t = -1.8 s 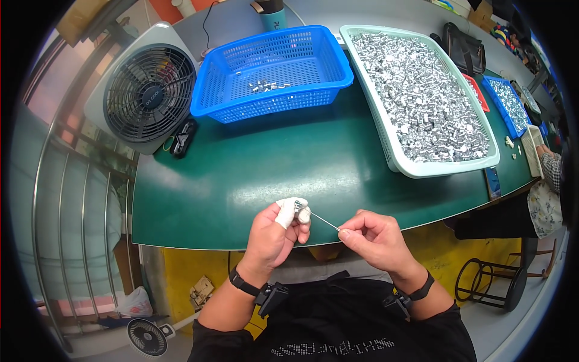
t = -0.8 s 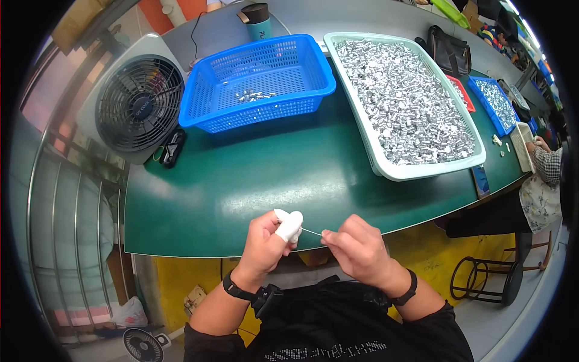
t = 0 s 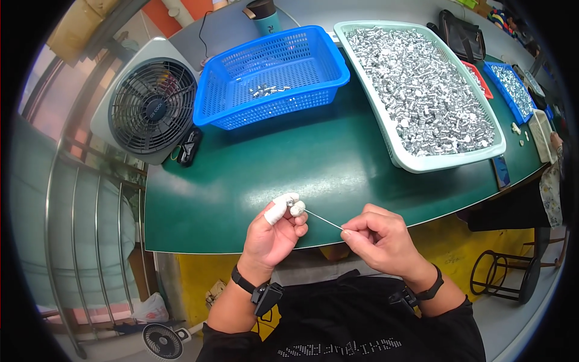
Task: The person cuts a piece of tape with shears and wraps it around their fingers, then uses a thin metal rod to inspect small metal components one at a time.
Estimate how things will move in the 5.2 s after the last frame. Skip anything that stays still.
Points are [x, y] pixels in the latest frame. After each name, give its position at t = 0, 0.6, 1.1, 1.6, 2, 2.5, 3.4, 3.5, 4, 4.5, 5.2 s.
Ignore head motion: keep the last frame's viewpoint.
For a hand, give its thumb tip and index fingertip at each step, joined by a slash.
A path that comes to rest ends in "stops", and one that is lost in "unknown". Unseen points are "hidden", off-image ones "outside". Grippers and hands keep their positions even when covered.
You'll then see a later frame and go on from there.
thin metal rod: [324, 220] [326, 222] [327, 226] [353, 201] [354, 201] [355, 202] [345, 198] [345, 197] hidden hidden [331, 222]
small silver metal component: [290, 205] [300, 211] [304, 217] [256, 196] [265, 203] [247, 179] [271, 154] [270, 154] [267, 147] [268, 153] hidden
left hand: [279, 206]/[295, 198] [299, 216]/[304, 204] [301, 221]/[304, 211] [257, 204]/[255, 194] [258, 206]/[258, 198] [249, 188]/[251, 170] [272, 167]/[269, 149] [275, 165]/[270, 146] [270, 161]/[265, 143] [269, 161]/[267, 143] [308, 74]/[307, 60]
right hand: [348, 236]/[348, 235] [349, 235]/[348, 234] [349, 241]/[350, 241] [366, 215]/[365, 215] unknown

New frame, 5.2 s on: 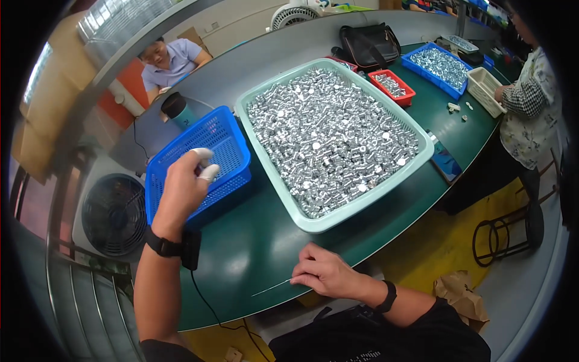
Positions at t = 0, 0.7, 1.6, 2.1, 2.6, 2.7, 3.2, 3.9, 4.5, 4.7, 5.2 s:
thin metal rod: [272, 287] [278, 286] [281, 267] [268, 278] [269, 278] [269, 278] [272, 279] [274, 292] [270, 287] [271, 277] [272, 287]
small silver metal component: hidden hidden [229, 254] [240, 269] [242, 270] [243, 271] [252, 273] [255, 278] [257, 283] [233, 272] [244, 278]
left hand: [214, 170]/[211, 157] [299, 162]/[300, 162] [233, 257]/[236, 246] [235, 276]/[240, 265] [240, 278]/[242, 269] [241, 278]/[242, 270] [245, 280]/[247, 271] [258, 286]/[254, 285] [252, 282]/[252, 276] [225, 273]/[234, 270] [234, 276]/[249, 276]
right hand: [295, 280]/[300, 275] [299, 285]/[304, 279] [306, 272]/[306, 270] [291, 285]/[288, 283] [290, 286]/[288, 284] unknown

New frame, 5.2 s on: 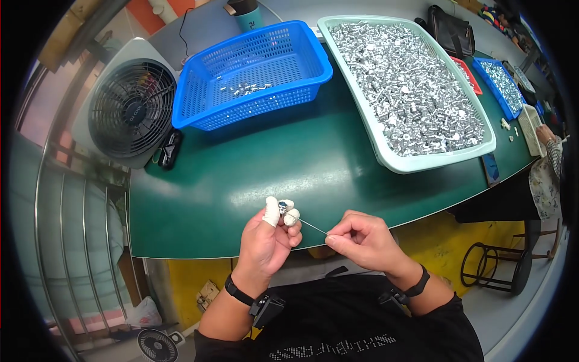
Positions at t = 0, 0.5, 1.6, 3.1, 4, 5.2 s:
thin metal rod: [311, 225] [317, 227] [316, 233] [307, 223] [309, 227] [327, 206]
left hand: [271, 202]/[288, 207] [285, 209]/[293, 213] [298, 211]/[301, 214] [266, 203]/[279, 197] [282, 215]/[285, 204] [248, 207]/[248, 198]
right hand: [331, 243]/[331, 243] [330, 242]/[332, 243] [329, 246]/[336, 245] [328, 239]/[331, 241] [332, 241]/[332, 245] [348, 220]/[349, 219]

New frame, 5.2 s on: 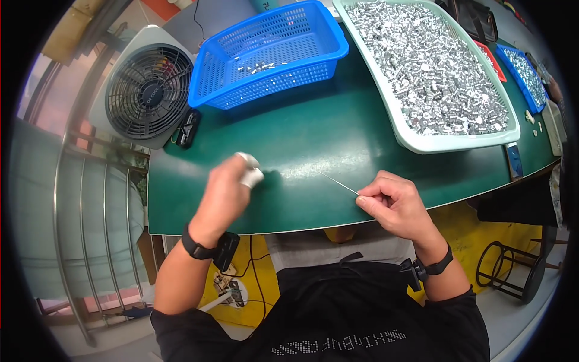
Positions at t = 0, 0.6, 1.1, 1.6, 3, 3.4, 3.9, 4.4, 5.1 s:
thin metal rod: [341, 185] [341, 183] [339, 181] hidden [330, 184] [331, 192] [349, 179] [338, 188] [323, 200]
small silver metal component: hidden [243, 151] [255, 137] [253, 132] hidden hidden hidden hidden hidden
small silver metal component: hidden hidden hidden hidden hidden hidden [282, 133] [284, 177] [296, 184]
left hand: [262, 183]/[261, 175] [243, 159]/[249, 144] [263, 147]/[255, 131] [264, 138]/[255, 132] [269, 52]/[256, 46] [374, 61]/[360, 51] [280, 135]/[287, 124] [276, 183]/[286, 171] [292, 193]/[292, 178]

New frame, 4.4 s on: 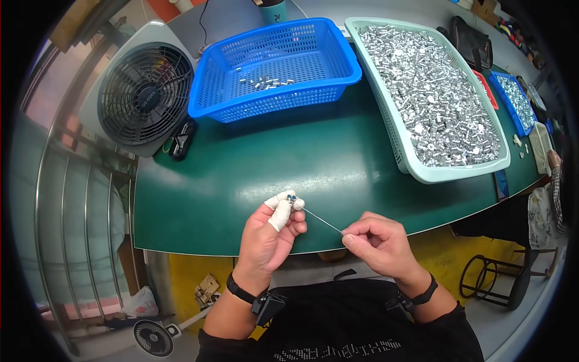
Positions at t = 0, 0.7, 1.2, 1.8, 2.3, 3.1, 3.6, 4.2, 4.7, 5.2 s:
thin metal rod: [345, 213] [329, 224] [337, 229] [334, 218] [328, 226] [331, 225] [333, 224] [335, 228] [338, 225] [339, 220]
small silver metal component: [291, 199] [303, 207] [307, 206] [313, 204] [296, 203] [303, 207] [310, 213] [318, 219] hidden hidden
left hand: [283, 206]/[292, 193] [299, 216]/[299, 201] [317, 229]/[322, 223] [312, 211]/[312, 202] [284, 202]/[301, 201] [292, 204]/[309, 209] unknown

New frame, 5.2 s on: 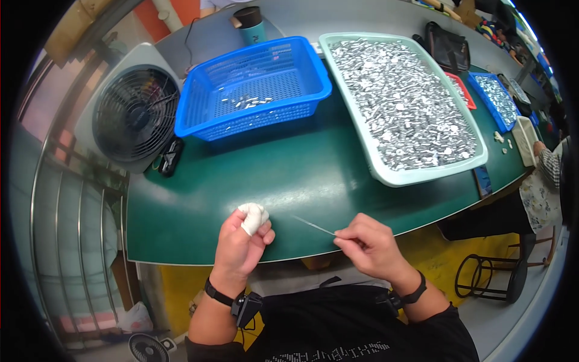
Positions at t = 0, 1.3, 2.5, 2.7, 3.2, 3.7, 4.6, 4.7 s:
thin metal rod: [316, 226] [304, 239] [320, 215] [321, 216] [320, 217] [318, 214] [314, 219] [314, 220]
small silver metal component: hidden [278, 225] hidden hidden [214, 129] hidden hidden hidden
left hand: [259, 215]/[268, 214] [275, 226]/[279, 219] [237, 226]/[232, 218] [222, 211]/[222, 202] [217, 139]/[216, 125] [237, 102]/[234, 92] [398, 129]/[392, 122] [401, 127]/[397, 118]
right hand: [340, 241]/[340, 239] [328, 251]/[326, 253] [339, 230]/[338, 227] [340, 228]/[340, 226] [338, 231]/[338, 227] [337, 232]/[338, 228] [332, 236]/[333, 231] [332, 236]/[332, 231]

